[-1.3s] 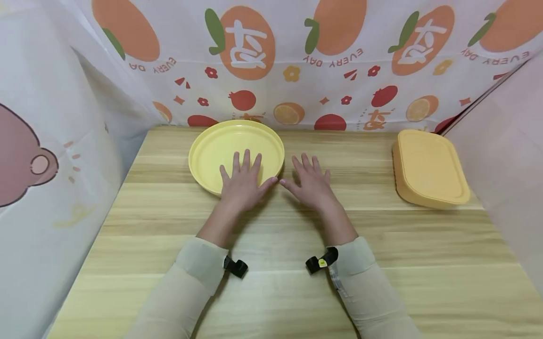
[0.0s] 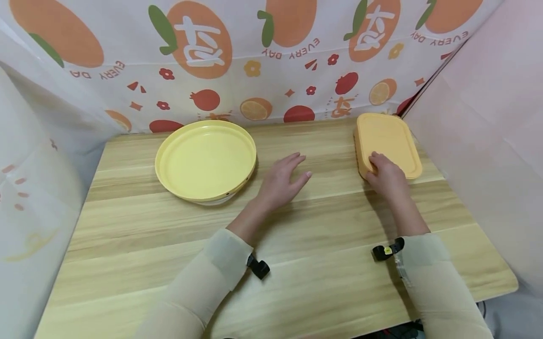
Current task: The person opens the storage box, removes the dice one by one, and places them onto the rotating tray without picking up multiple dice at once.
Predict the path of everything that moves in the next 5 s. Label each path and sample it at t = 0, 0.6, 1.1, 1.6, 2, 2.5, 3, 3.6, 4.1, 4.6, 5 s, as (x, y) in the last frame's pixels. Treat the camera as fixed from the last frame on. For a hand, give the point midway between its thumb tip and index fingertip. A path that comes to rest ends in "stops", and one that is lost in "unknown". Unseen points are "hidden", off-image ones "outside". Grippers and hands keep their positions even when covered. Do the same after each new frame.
orange storage box: (383, 153) (318, 153) (303, 151) stops
orange box lid: (389, 145) (321, 144) (304, 144) (304, 146) (304, 144) (333, 123) (357, 142) (357, 151) (354, 152) stops
left hand: (294, 165) (279, 164) (271, 163) (270, 165) (270, 165) (285, 179) (287, 182) (287, 182) (286, 182) (282, 183) (272, 177)
right hand: (357, 165) (299, 174) (279, 177) (276, 177) (277, 172) (338, 138) (374, 151) (376, 166) (348, 165) stops

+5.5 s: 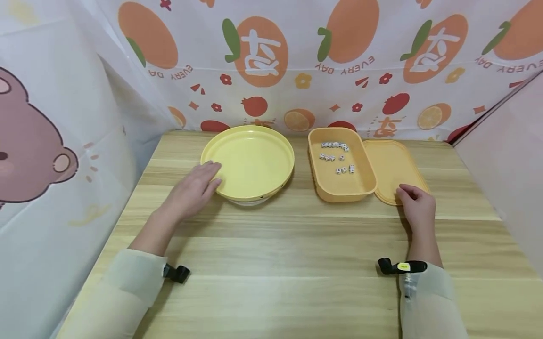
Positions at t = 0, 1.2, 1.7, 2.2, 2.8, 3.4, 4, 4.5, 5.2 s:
small white die: (339, 170) (339, 170) (339, 171) (339, 171) (287, 157) (233, 184) stops
right hand: (387, 186) (381, 172) (324, 170) (323, 173) (272, 159) (217, 187) (215, 187) (241, 160) (332, 175)

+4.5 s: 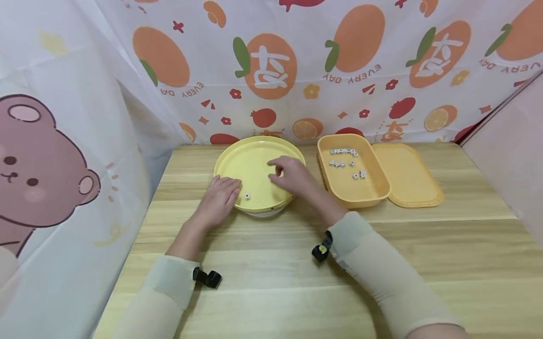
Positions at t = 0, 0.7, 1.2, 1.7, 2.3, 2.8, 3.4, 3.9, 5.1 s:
small white die: (356, 176) hidden hidden (346, 159) (271, 178) (252, 194) stops
right hand: (255, 170) (344, 180) (342, 179) (329, 162) (256, 180) (238, 196) (239, 198) (237, 195) (327, 166)

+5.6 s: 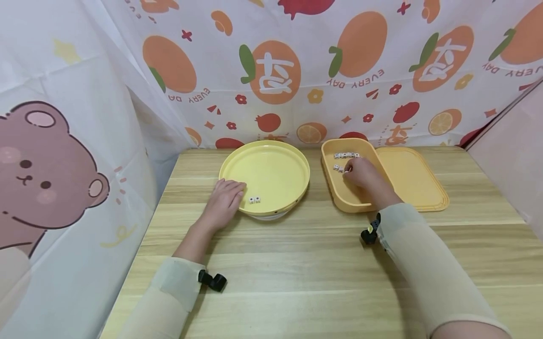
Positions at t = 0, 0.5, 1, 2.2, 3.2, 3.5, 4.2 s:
small white die: (346, 170) (336, 160) (288, 172) (261, 197) stops
right hand: (332, 174) (318, 161) (274, 174) (248, 199) (306, 145) (326, 156) (323, 173)

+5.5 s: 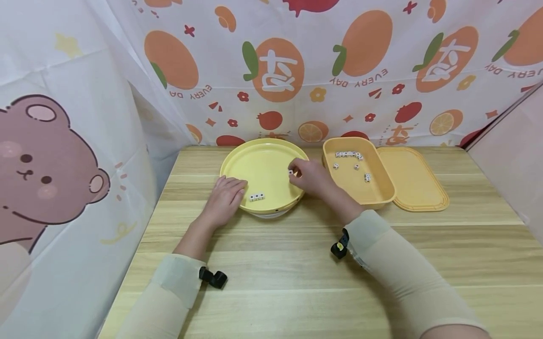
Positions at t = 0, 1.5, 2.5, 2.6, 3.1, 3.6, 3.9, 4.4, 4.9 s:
small white die: (292, 172) (267, 195) stops
small white die: (356, 167) (356, 167) hidden hidden hidden (327, 154) (296, 169) (277, 191) (272, 195)
right hand: (275, 174) (251, 196) (342, 159) (344, 164) (344, 171) (314, 158) (280, 170) (260, 194) (257, 197)

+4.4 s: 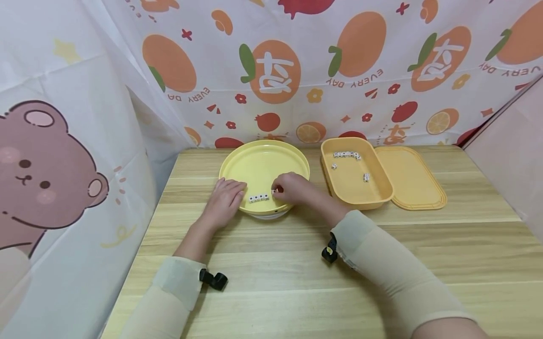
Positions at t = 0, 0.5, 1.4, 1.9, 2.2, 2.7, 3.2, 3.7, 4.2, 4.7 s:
small white die: (334, 167) (334, 167) (334, 167) (334, 167) (334, 167) (334, 167) (334, 166) (337, 162) (312, 153) (276, 192)
right hand: (259, 194) (256, 198) (251, 199) (250, 199) (257, 179) (313, 143) (318, 167) (321, 167) (297, 155) (262, 195)

